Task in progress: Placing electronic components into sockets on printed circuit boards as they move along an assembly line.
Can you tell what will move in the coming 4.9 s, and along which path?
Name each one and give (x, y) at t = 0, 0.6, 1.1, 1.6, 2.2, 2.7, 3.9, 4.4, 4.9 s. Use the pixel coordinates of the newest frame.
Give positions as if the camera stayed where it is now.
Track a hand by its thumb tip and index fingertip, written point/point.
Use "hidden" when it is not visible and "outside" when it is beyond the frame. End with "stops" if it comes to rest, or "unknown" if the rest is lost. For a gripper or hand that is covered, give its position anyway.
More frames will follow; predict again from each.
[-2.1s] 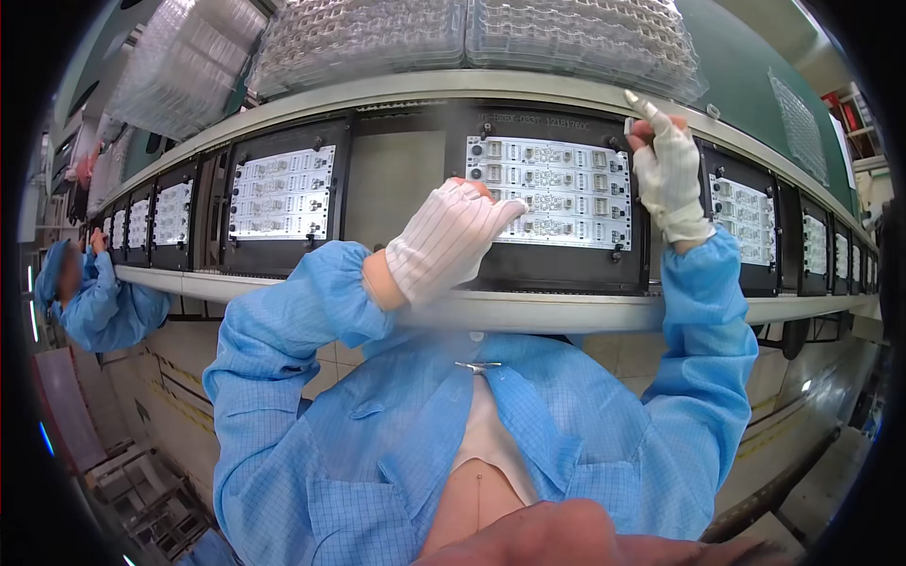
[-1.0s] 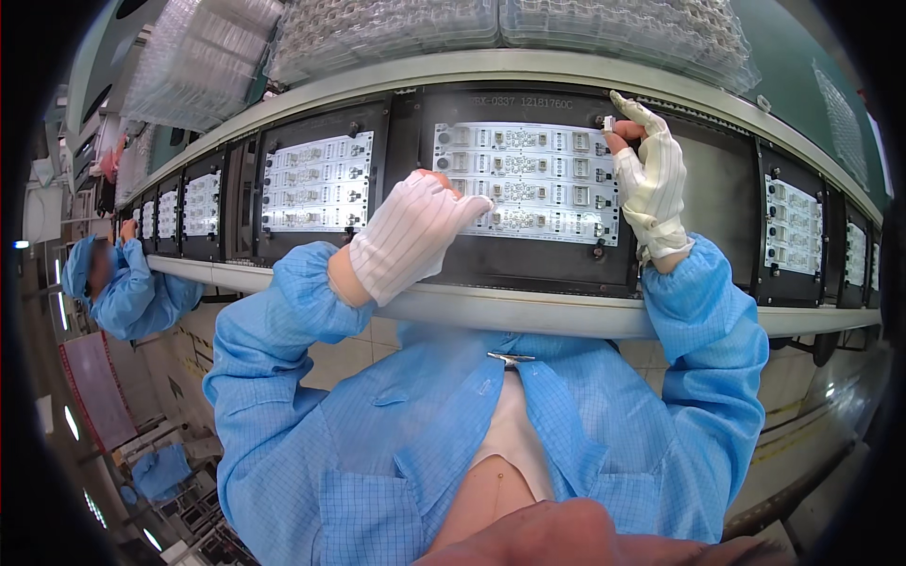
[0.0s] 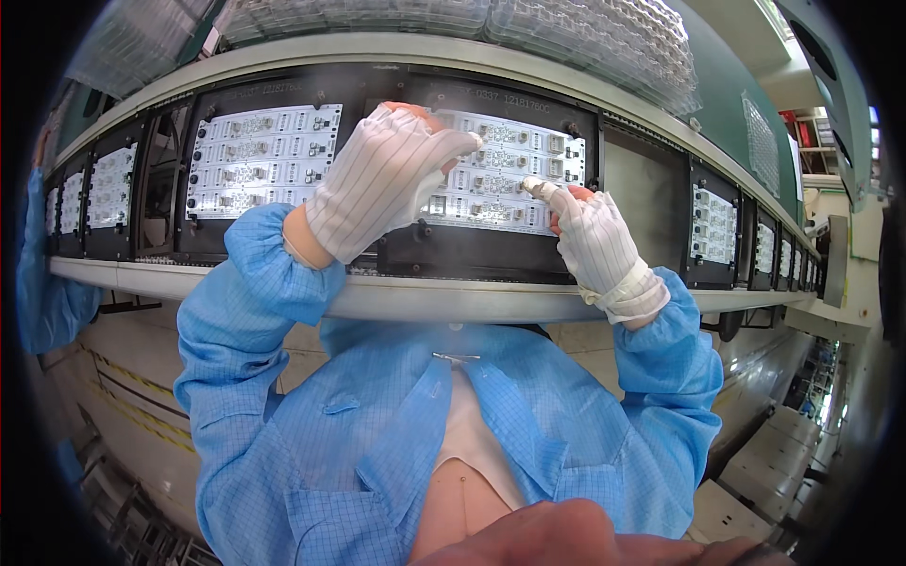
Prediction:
black carrier with white circuit boards: (495, 174) (495, 174) (495, 174) (495, 174) (495, 174) (495, 174) (495, 174) (534, 178) (555, 182)
left hand: (442, 164)/(469, 140) (436, 161)/(472, 138) (448, 144)/(482, 125) (456, 168)/(488, 150) (473, 188)/(493, 171) (475, 217)/(506, 195) (402, 168)/(431, 124) (441, 196)/(468, 170) (431, 199)/(468, 173)
right hand: (569, 227)/(533, 184) (562, 237)/(535, 202) (542, 158)/(526, 128) (556, 183)/(532, 156) (563, 204)/(540, 173) (562, 238)/(539, 209) (579, 136)/(541, 85) (603, 131)/(576, 63) (515, 106)/(468, 61)

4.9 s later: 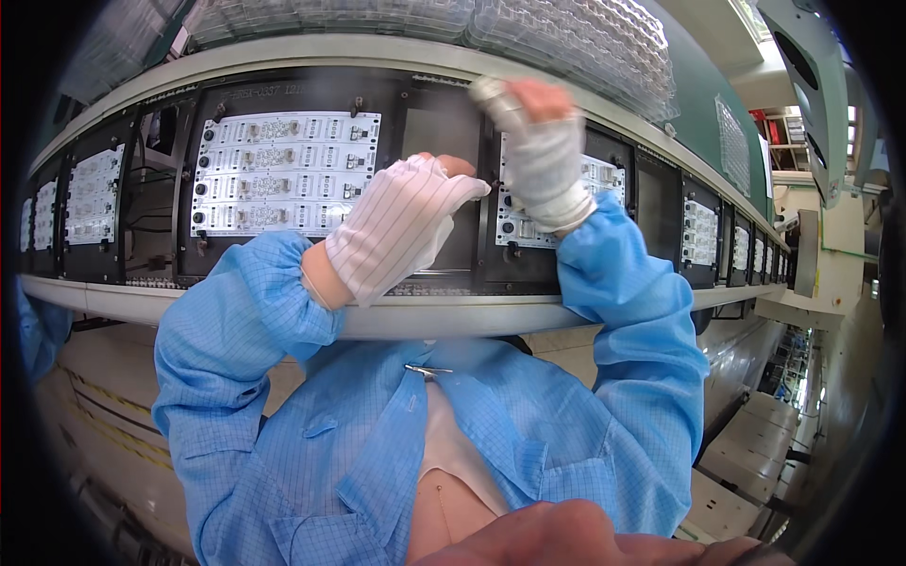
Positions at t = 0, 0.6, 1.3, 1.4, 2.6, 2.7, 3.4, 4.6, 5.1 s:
black carrier with white circuit boards: (561, 195) (561, 195) (533, 191) (534, 192) (609, 209) stops
black carrier with white circuit boards: (283, 174) (283, 174) (283, 174) (283, 174) (284, 168) (293, 172) (323, 181) stops
small white connector: hidden hidden hidden hidden hidden hidden hidden (445, 92) (432, 110)
left hand: (440, 213)/(477, 188) (427, 220)/(464, 194) (458, 178)/(447, 157) (457, 177)/(446, 157) (209, 159)/(194, 137) (227, 155)/(209, 134) (230, 32)/(249, 1) (280, 137)/(313, 107) (272, 138)/(306, 115)
right hand: (517, 122)/(479, 78) (521, 74)/(485, 32) (611, 196)/(626, 164) (609, 200)/(625, 170) (461, 231)/(446, 214) (471, 227)/(458, 212) (544, 147)/(530, 125) (462, 107)/(446, 56) (446, 126)/(439, 81)

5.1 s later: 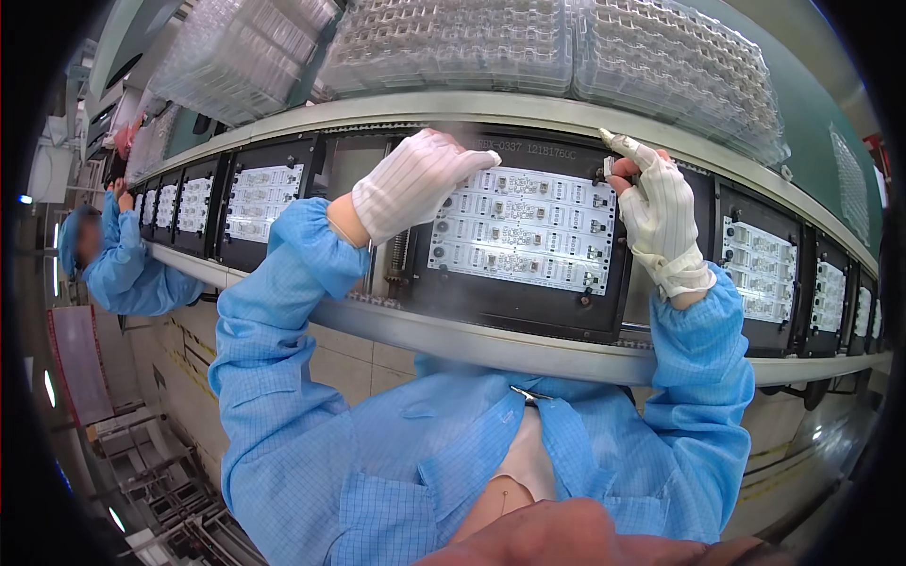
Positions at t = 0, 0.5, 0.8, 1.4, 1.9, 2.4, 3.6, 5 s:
left hand: (459, 175)/(493, 158) (456, 183)/(499, 165) (468, 185)/(499, 166) (483, 185)/(515, 162) (493, 190)/(515, 171) (424, 38)/(446, 17) (474, 196)/(496, 181) (452, 185)/(471, 164)
right hand: (621, 181)/(614, 139) (615, 192)/(608, 150) (609, 191)/(604, 143) (621, 200)/(581, 151) (626, 197)/(587, 157) (635, 190)/(605, 150) (646, 127)/(617, 81) (615, 216)/(572, 162)

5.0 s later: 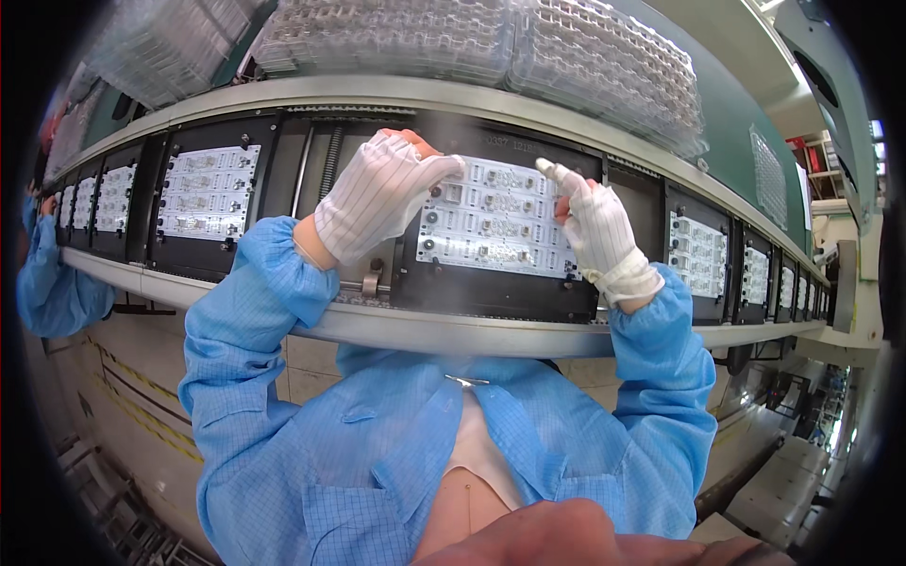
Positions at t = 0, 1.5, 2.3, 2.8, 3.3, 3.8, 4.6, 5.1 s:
left hand: (426, 183)/(453, 163) (444, 192)/(482, 176) (428, 217)/(463, 196) (421, 217)/(454, 201) (431, 222)/(460, 206) (415, 9)/outside (418, 37)/(454, 11) (418, 237)/(459, 213)
right hand: (575, 216)/(543, 166) (664, 99)/(656, 78) (574, 154)/(571, 113) (556, 227)/(544, 171) (558, 229)/(529, 184) (564, 241)/(543, 204) (638, 117)/(629, 89) (588, 141)/(597, 101)

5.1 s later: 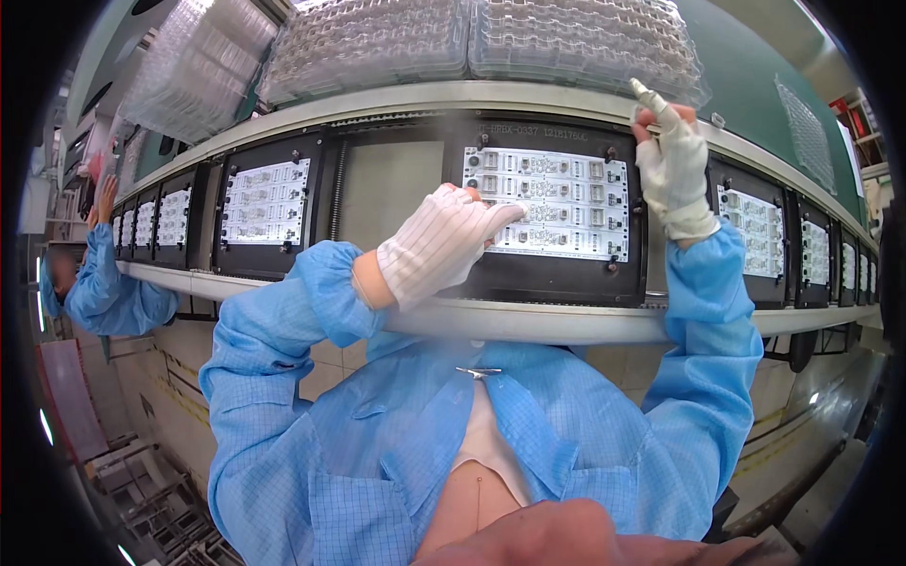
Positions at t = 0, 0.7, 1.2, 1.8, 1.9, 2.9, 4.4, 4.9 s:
left hand: (480, 237)/(518, 210) (410, 240)/(443, 212) (408, 243)/(439, 227) (431, 196)/(457, 168) (433, 191)/(459, 165) (472, 180)/(495, 159) (503, 241)/(518, 227) (482, 234)/(508, 220)
right hand: (643, 125)/(643, 82) (588, 130)/(607, 106) (581, 138)/(595, 114) (616, 260)/(584, 197) (606, 261)/(571, 203) (603, 262)/(572, 226) (601, 239)/(571, 208) (613, 235)/(585, 208)

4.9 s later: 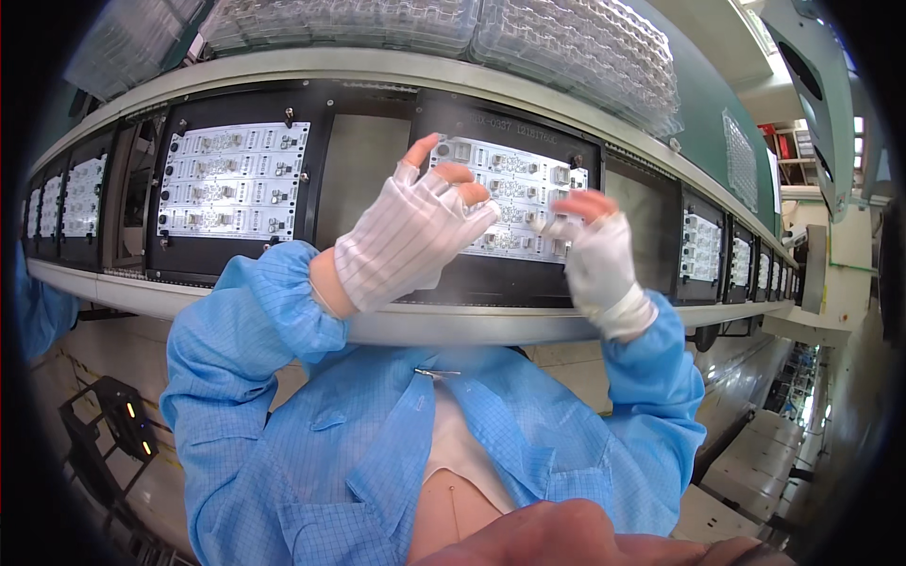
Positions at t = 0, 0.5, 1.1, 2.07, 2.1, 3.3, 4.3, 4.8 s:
black carrier with white circuit boards: (510, 200) (510, 200) (505, 200) (535, 207) (535, 207) (526, 203) (258, 164) hidden
left hand: (455, 226)/(486, 215) (444, 205)/(481, 198) (406, 178)/(436, 136) (420, 201)/(447, 177) (419, 201)/(447, 177) (452, 191)/(446, 181) (160, 170)/(146, 162) (226, 178)/(213, 153)
right hand: (568, 232)/(548, 207) (578, 121)/(552, 82) (589, 169)/(562, 117) (501, 123)/(453, 83) (511, 109)/(467, 66) (605, 219)/(629, 186) (466, 248)/(448, 218) (500, 243)/(501, 222)

